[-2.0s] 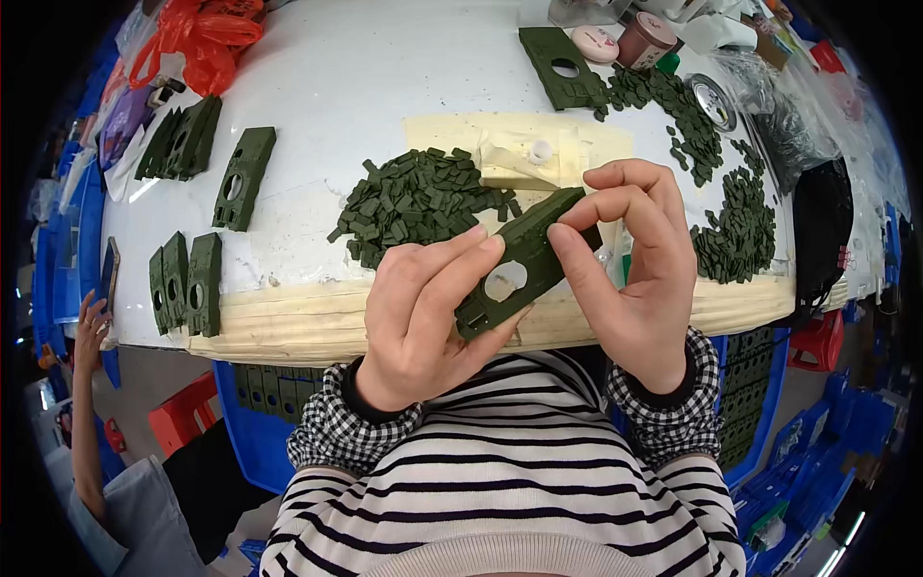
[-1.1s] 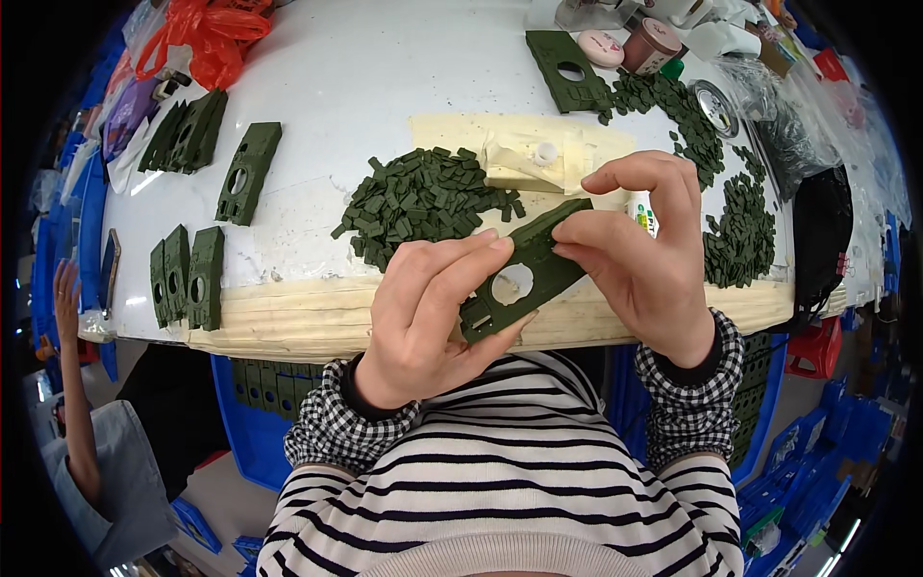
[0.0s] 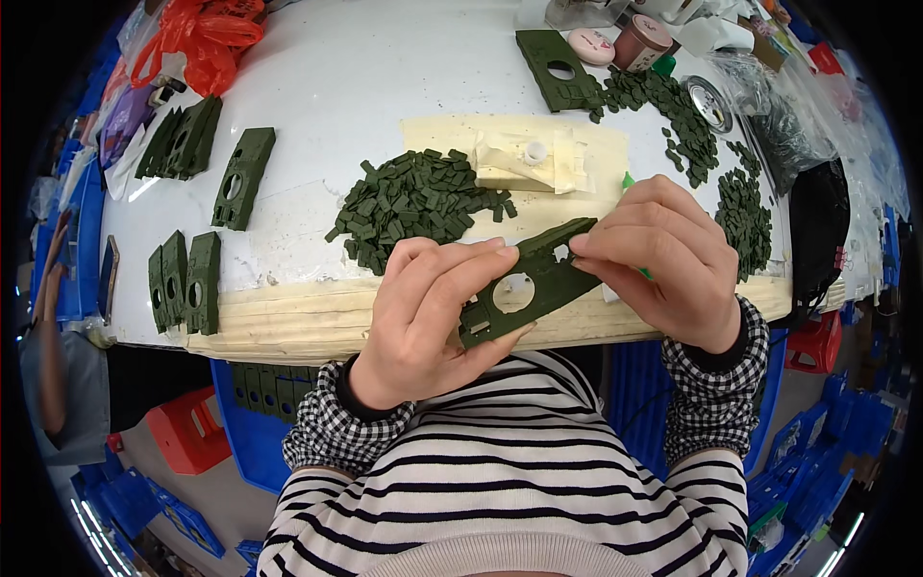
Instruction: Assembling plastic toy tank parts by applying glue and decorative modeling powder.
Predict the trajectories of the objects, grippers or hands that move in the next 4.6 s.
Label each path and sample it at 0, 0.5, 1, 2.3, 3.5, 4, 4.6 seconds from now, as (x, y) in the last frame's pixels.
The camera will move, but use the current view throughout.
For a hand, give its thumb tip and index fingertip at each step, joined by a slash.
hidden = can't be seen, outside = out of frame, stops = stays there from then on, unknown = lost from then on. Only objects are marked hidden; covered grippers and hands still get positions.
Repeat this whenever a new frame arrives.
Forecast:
green toy tank hull: (531, 281) (529, 276) (529, 276) (523, 273) (524, 279) (529, 288) (365, 232)
small round green hatch: (571, 255) (594, 264) (592, 251) (561, 247) (555, 249) hidden hidden
left hand: (513, 313)/(507, 251) (510, 308)/(503, 247) (511, 306)/(505, 249) (508, 302)/(498, 247) (508, 308)/(495, 259) (508, 326)/(494, 253) (383, 298)/(283, 239)
right hand: (589, 265)/(591, 240) (601, 278)/(599, 260) (596, 270)/(605, 251) (569, 261)/(580, 250) (566, 259)/(585, 255) (597, 253)/(593, 242) (519, 273)/(520, 263)

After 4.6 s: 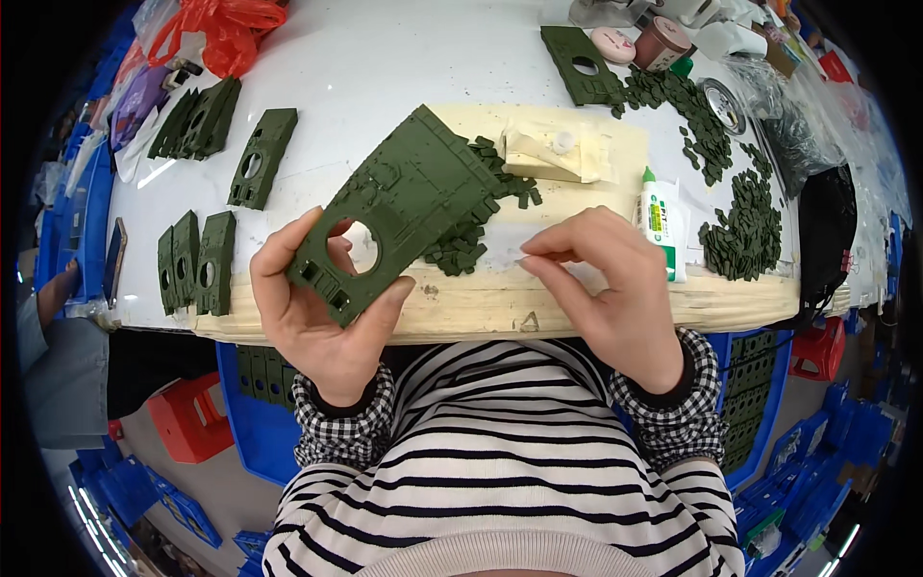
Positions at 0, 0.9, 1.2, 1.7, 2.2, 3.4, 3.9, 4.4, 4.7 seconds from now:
green toy tank hull: (392, 211) (395, 202) (507, 277) (570, 307) (557, 301) (549, 288) (546, 289) (550, 294) (496, 396)
small green rectangular plate: hidden hidden (629, 282) (614, 279) (562, 301) (541, 300) (538, 299) (541, 306) hidden
left hand: (407, 278)/(307, 214) (414, 266)/(328, 199) (491, 338)/(426, 240) (546, 345)/(547, 222) (546, 327)/(548, 212) (543, 327)/(550, 220) (547, 327)/(551, 219) (550, 338)/(557, 219) (483, 326)/(556, 233)
right hand: (543, 258)/(545, 248) (548, 258)/(528, 237) (639, 288)/(642, 269) (623, 292)/(627, 273) (579, 307)/(586, 300) (559, 309)/(571, 298) (560, 309)/(572, 299) (566, 313)/(583, 302) (586, 345)/(591, 271)

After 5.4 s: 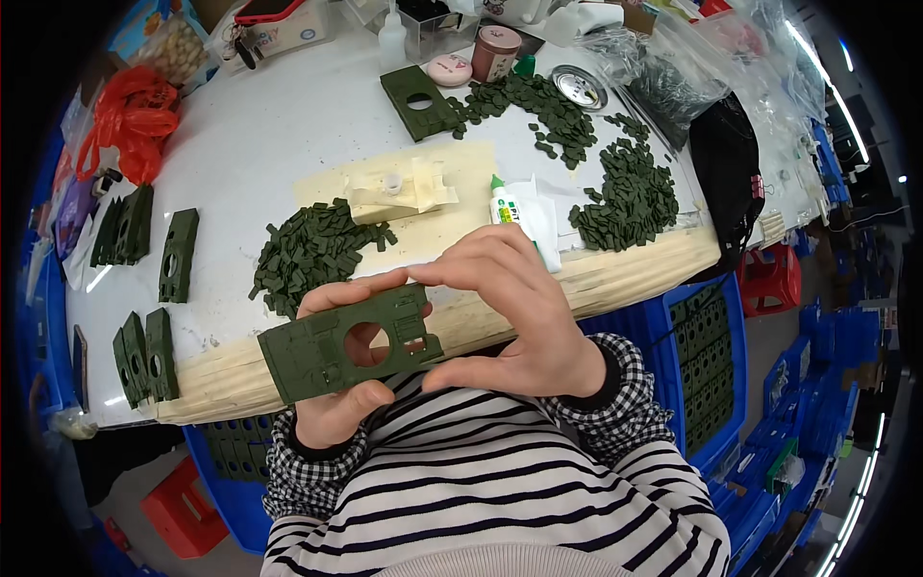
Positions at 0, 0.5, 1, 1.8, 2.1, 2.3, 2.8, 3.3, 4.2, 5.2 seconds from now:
green toy tank hull: (349, 343) (343, 331) (347, 331) (345, 320) (336, 310) (337, 305) (342, 306) (342, 305) (344, 305) (337, 302)
small green rectangular plate: hidden hidden (600, 179) (452, 311) (447, 310) (438, 308) (410, 328) (408, 329) (409, 327) (399, 327)
left hand: (389, 393)/(356, 269) (373, 375)/(350, 276) (397, 377)/(356, 276) (393, 358)/(341, 262) (385, 343)/(316, 236) (381, 341)/(316, 236) (384, 338)/(322, 236) (389, 338)/(325, 236) (391, 337)/(327, 238) (383, 337)/(321, 237)
right hand: (436, 368)/(430, 275) (599, 188)/(605, 187) (608, 177)/(611, 175) (461, 312)/(454, 297) (455, 316)/(451, 307) (449, 316)/(447, 310) (420, 333)/(424, 325) (417, 332)/(425, 326) (426, 330)/(431, 325) (432, 350)/(402, 327)

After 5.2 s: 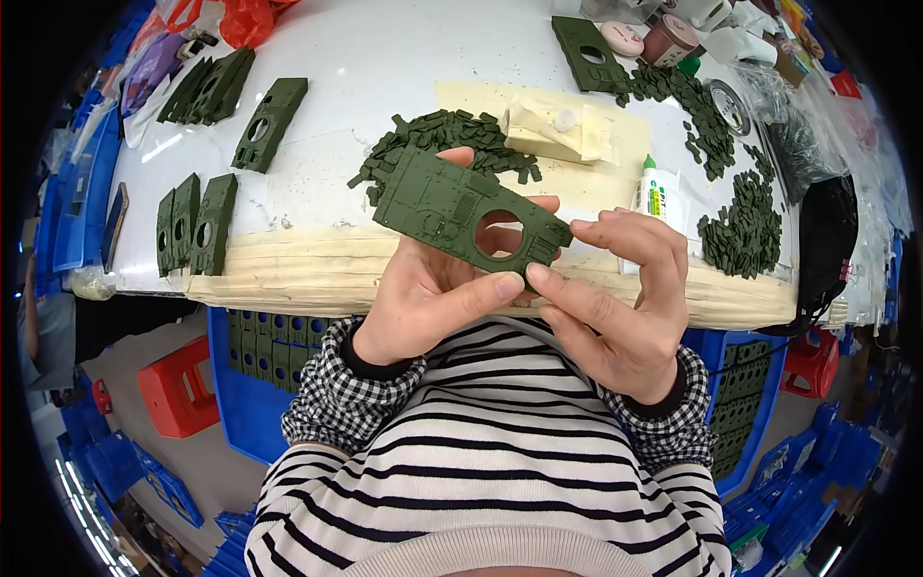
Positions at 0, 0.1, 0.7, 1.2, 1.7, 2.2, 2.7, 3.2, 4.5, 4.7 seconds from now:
left hand: (513, 272)/(472, 143) (513, 272)/(469, 142) (511, 274)/(467, 143) (514, 280)/(454, 137) (515, 281)/(447, 142) (514, 286)/(455, 147) (517, 295)/(463, 150) (511, 292)/(463, 144) (509, 290)/(457, 143) (509, 287)/(453, 144)
right hand: (551, 305)/(542, 269) (546, 307)/(538, 269) (555, 316)/(555, 269) (552, 290)/(567, 271) (547, 287)/(563, 271) (551, 288)/(568, 272) (547, 276)/(573, 270) (542, 311)/(563, 279) (532, 309)/(558, 279) (534, 307)/(549, 281)

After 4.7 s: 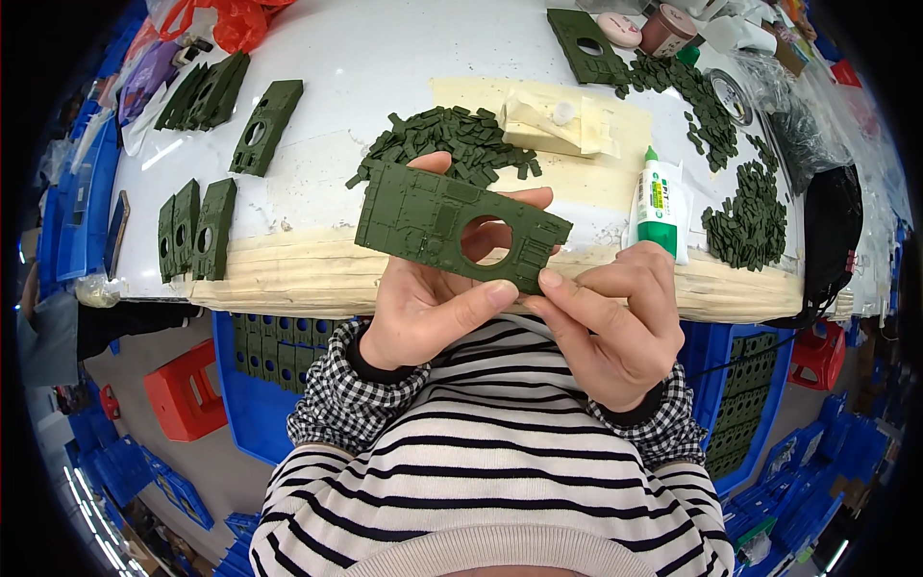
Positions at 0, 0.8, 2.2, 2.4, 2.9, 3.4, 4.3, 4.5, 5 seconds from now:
green toy tank hull: (460, 229) (394, 221) (253, 238) (242, 234) (227, 226) stops
green toy tank hull: (265, 127) (265, 127) (265, 127) (265, 127) (265, 127) (269, 115) (469, 249) (473, 240) (526, 250)
small round green hatch: hidden hidden hidden hidden hidden hidden (696, 103) (676, 161) (596, 234)
left hand: (509, 284)/(448, 141) (360, 243)/(399, 174) (264, 281)/(226, 253) (252, 271)/(212, 252) (269, 188)/(206, 168) (269, 145)/(226, 103) (459, 298)/(426, 207) (469, 289)/(429, 211) (516, 281)/(500, 214)
right hand: (535, 304)/(549, 277) (587, 296)/(609, 278) (544, 319)/(550, 319) (546, 334)/(552, 337) (560, 371)/(568, 380) (665, 264)/(677, 265) (702, 116)/(715, 113) (685, 170)/(691, 157) (599, 247)/(603, 226)

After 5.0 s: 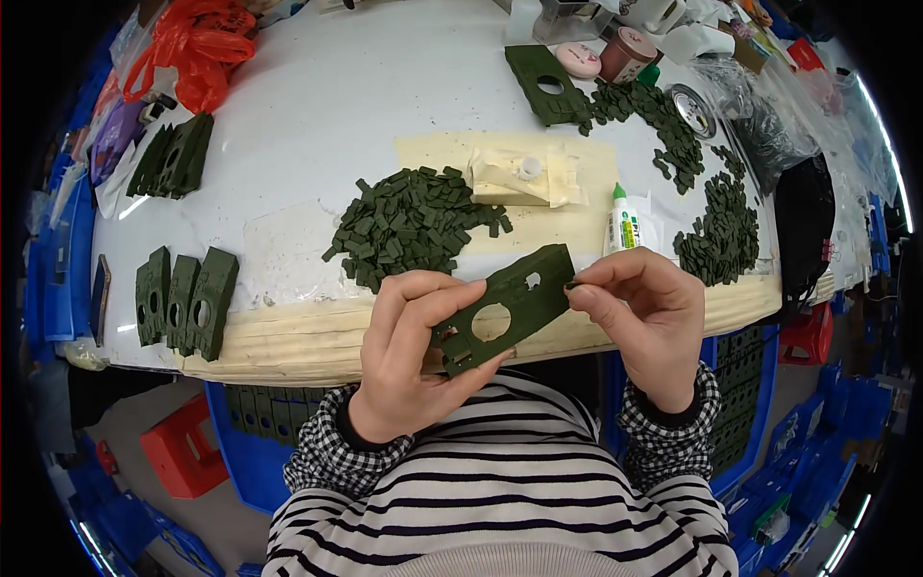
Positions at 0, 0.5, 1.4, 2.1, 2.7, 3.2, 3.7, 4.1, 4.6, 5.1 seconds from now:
green toy tank hull: (505, 310) (501, 312) (497, 313) (495, 318) (367, 269) (370, 272) (466, 349) (494, 338) (495, 346) (497, 347)
small round green hatch: (571, 287) (538, 290) (529, 284) hidden hidden hidden hidden hidden hidden hidden
small green rectangular plate: hidden hidden hidden hidden hidden hidden (601, 303) (515, 343) (483, 329) (483, 326)
left hand: (498, 338)/(477, 282) (498, 342)/(476, 289) (492, 341)/(473, 291) (495, 348)/(467, 290) (384, 319)/(294, 275) (396, 324)/(294, 275) (448, 398)/(397, 247) (484, 362)/(480, 243) (489, 369)/(492, 257) (488, 370)/(492, 260)
right hand: (575, 299)/(577, 279) (546, 300)/(555, 289) (541, 294)/(553, 286) (552, 291)/(564, 281) (467, 301)/(468, 287) (460, 292)/(466, 274) (595, 315)/(605, 290) (529, 353)/(536, 339) (503, 339)/(511, 330) (502, 335)/(514, 329)

